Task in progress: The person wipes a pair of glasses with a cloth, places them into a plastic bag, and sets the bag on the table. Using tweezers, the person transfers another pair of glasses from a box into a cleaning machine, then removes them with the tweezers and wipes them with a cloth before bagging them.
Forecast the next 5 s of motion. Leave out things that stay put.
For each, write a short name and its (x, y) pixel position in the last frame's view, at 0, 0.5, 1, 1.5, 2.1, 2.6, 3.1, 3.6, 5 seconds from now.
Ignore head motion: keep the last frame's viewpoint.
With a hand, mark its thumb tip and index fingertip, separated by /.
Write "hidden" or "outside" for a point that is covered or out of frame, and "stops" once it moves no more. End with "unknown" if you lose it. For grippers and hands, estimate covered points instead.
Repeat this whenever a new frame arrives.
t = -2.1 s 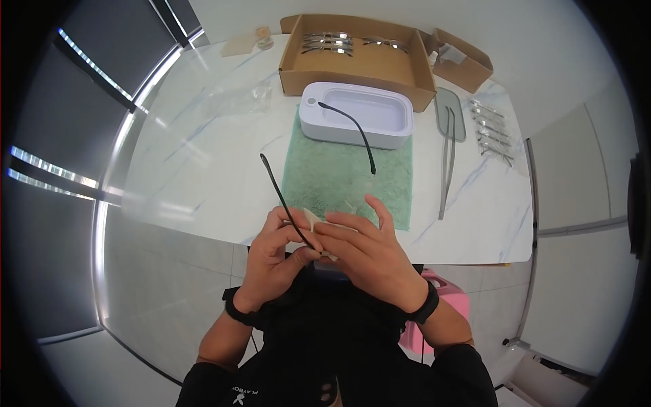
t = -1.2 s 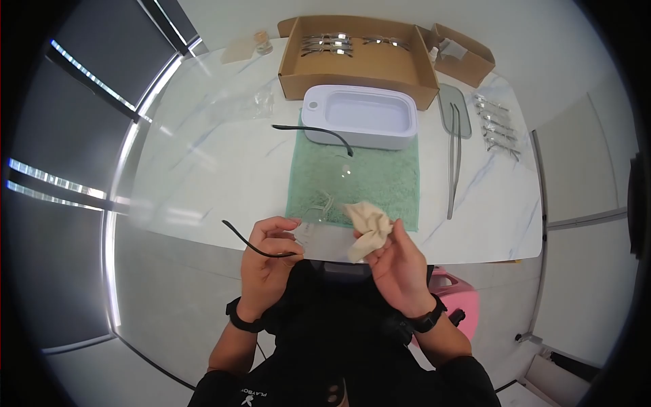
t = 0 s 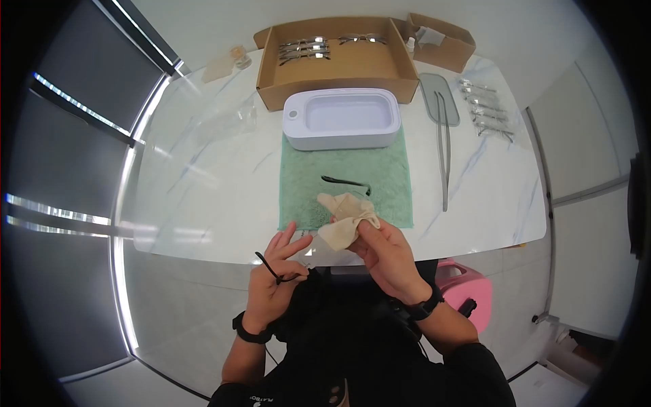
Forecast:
glasses with black arms: (332, 230) (342, 245) (337, 243) (339, 233) (334, 204) (319, 211) (325, 216) (325, 215) (342, 231)
beige cleaning cloth: (346, 218) (350, 214) (355, 210) (361, 200) (323, 232) (308, 236) (320, 244) (386, 191) (439, 171)
left hand: (303, 273)/(305, 274) (309, 283)/(314, 283) (304, 280)/(304, 283) (305, 275)/(306, 278) (287, 242)/(289, 242) (292, 244)/(294, 238) (301, 253)/(307, 253) (289, 260)/(290, 264) (300, 263)/(304, 264)
right hand: (360, 226)/(340, 214) (350, 221)/(336, 215) (358, 214)/(335, 211) (360, 204)/(341, 195) (348, 236)/(325, 201) (320, 266)/(298, 235) (338, 250)/(319, 242) (413, 185)/(383, 177) (448, 188)/(449, 150)

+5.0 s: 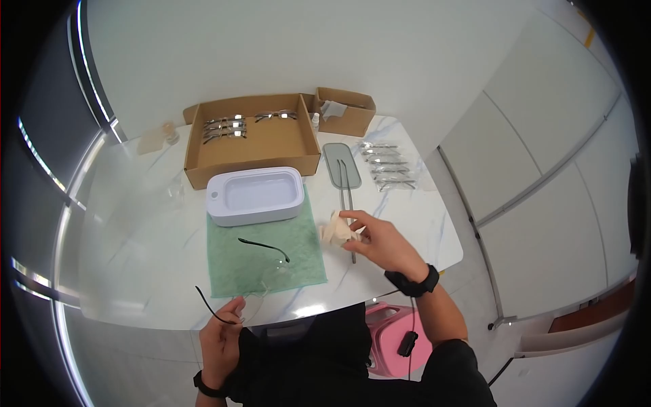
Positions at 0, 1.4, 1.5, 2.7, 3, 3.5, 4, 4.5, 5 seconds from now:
glasses with black arms: (264, 291) (256, 281) (264, 278) (277, 314) (274, 310) (291, 292) (302, 283) stops
beige cleaning cloth: (339, 231) (364, 116) stops
left hand: (234, 321)/(238, 322) (224, 303)/(228, 302) (228, 300)/(232, 299) (248, 324)/(254, 310) (231, 314)/(237, 299) (173, 208)/(177, 200) (165, 198)/(169, 187) (169, 208)/(168, 191) (154, 194)/(153, 189)
right hand: (347, 243)/(345, 212) (359, 142)/(357, 135) (342, 200)/(334, 177) (298, 307)/(298, 293) (303, 312)/(305, 295) (319, 299)/(323, 280) (328, 293)/(334, 275) stops

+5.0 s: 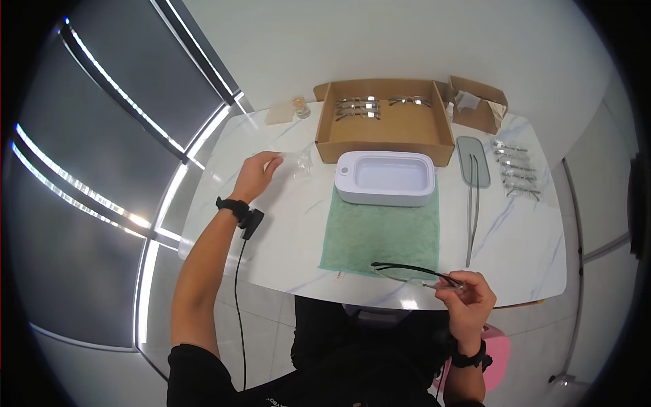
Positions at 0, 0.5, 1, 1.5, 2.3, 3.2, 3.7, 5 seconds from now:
glasses with black arms: (415, 274) (411, 272) (402, 283) (392, 281) (371, 283) (406, 300) (386, 310) (516, 193)
clear plastic bag: (287, 162) (319, 287) (337, 296) (358, 299) (352, 312) (412, 298) (385, 310) (516, 193)
left hand: (280, 162)/(280, 157) (321, 281)/(320, 279) (339, 291)/(336, 286) (355, 306)/(362, 289) (357, 289)/(369, 268) (381, 314)/(386, 297) (375, 320)/(382, 301) (315, 283)/(319, 268)
right hand: (437, 291)/(450, 274) (436, 285)/(449, 262) (427, 290)/(437, 266) (411, 283)/(418, 255) (373, 286)/(373, 267) (430, 282)/(432, 265) (406, 316)/(403, 300) (517, 199)/(512, 186)

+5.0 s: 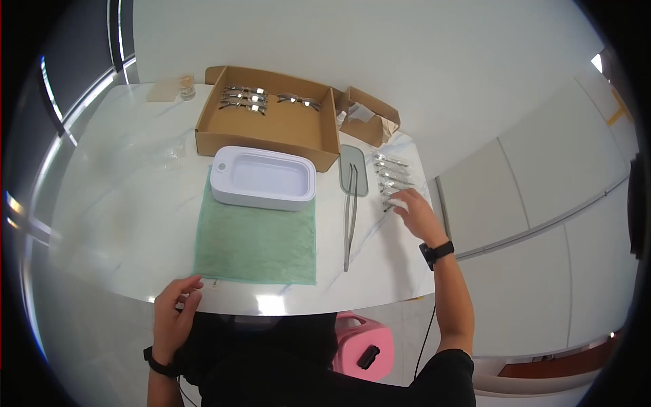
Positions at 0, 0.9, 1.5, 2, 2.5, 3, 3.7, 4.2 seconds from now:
long metal tweezers: (350, 217) (443, 142) (333, 69) (281, 59) (276, 62) (276, 69) (351, 141) (323, 209)
glasses with black arms: (241, 107) (241, 107) (241, 107) (241, 107) (242, 114) (243, 108) (263, 159) (263, 178)
left hand: (195, 295)/(196, 278) (193, 286)/(194, 271) (181, 284)/(180, 271) (180, 282)/(180, 272) (181, 282)/(181, 272) (181, 283)/(181, 272) (185, 283)/(184, 272) (187, 286)/(186, 273)
right hand: (398, 210)/(394, 198) (419, 131)/(426, 119) (320, 70)/(324, 67) (262, 68)/(271, 63) (259, 71)/(267, 67) (259, 82)/(265, 74) (313, 153)/(322, 137) (292, 209)/(299, 190)

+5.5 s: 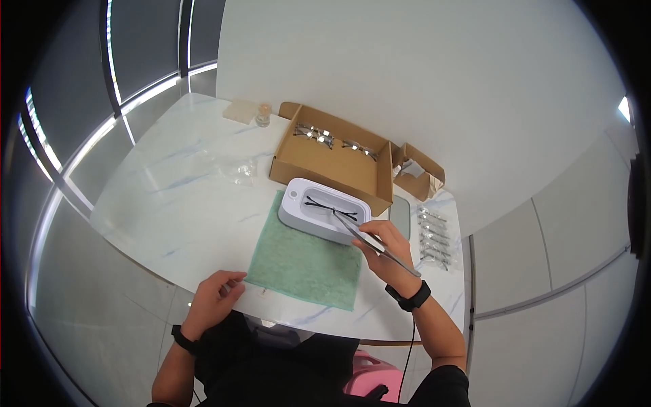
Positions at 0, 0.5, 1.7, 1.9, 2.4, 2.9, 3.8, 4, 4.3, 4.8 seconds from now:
long metal tweezers: (376, 244) (395, 188) (376, 239) (375, 236) (388, 236) (407, 197) (407, 196) (408, 197) stops
glasses with black arms: (332, 210) (333, 206) (331, 212) (331, 212) (330, 212) (334, 199) (336, 198) (338, 198) stops
left hand: (240, 288)/(241, 276) (240, 289)/(240, 276) (286, 207)/(287, 201) (282, 217)/(287, 198) (285, 231)/(291, 199) (247, 273)/(249, 257) (243, 270)/(232, 290) (239, 269)/(230, 290) (238, 267)/(231, 289) (242, 270)/(235, 287)
right hand: (357, 242)/(365, 229) (388, 187)/(390, 183) (362, 242)/(370, 230) (361, 239)/(370, 226) (364, 236)/(372, 225) (398, 197)/(403, 191) (407, 195)/(407, 188) (408, 196)/(409, 190) stops

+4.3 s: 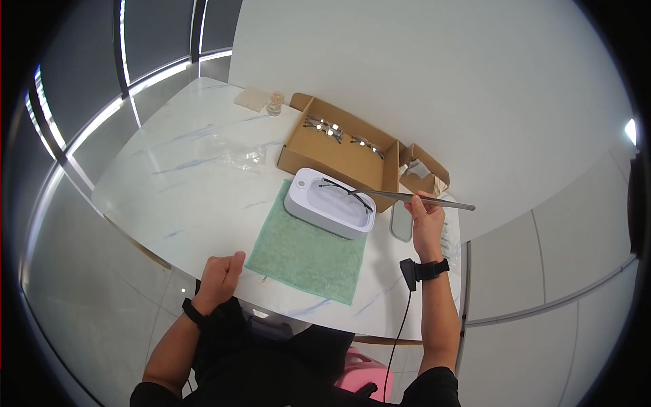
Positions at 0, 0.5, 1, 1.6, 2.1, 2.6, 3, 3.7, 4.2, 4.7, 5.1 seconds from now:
long metal tweezers: (415, 198) (416, 199) (419, 203) (389, 250) (396, 254) (425, 267) (424, 264) (389, 262) stops
glasses with black arms: (347, 194) (347, 195) (349, 194) (315, 252) stops
right hand: (416, 197)/(416, 191) (416, 198)/(417, 193) (421, 202)/(423, 197) (377, 254)/(383, 247) (379, 259)/(388, 248) (414, 272)/(427, 261) (417, 257)/(430, 256) (401, 267)/(399, 262) (428, 177)/(424, 181) (428, 175)/(425, 177) (433, 163)/(431, 165)

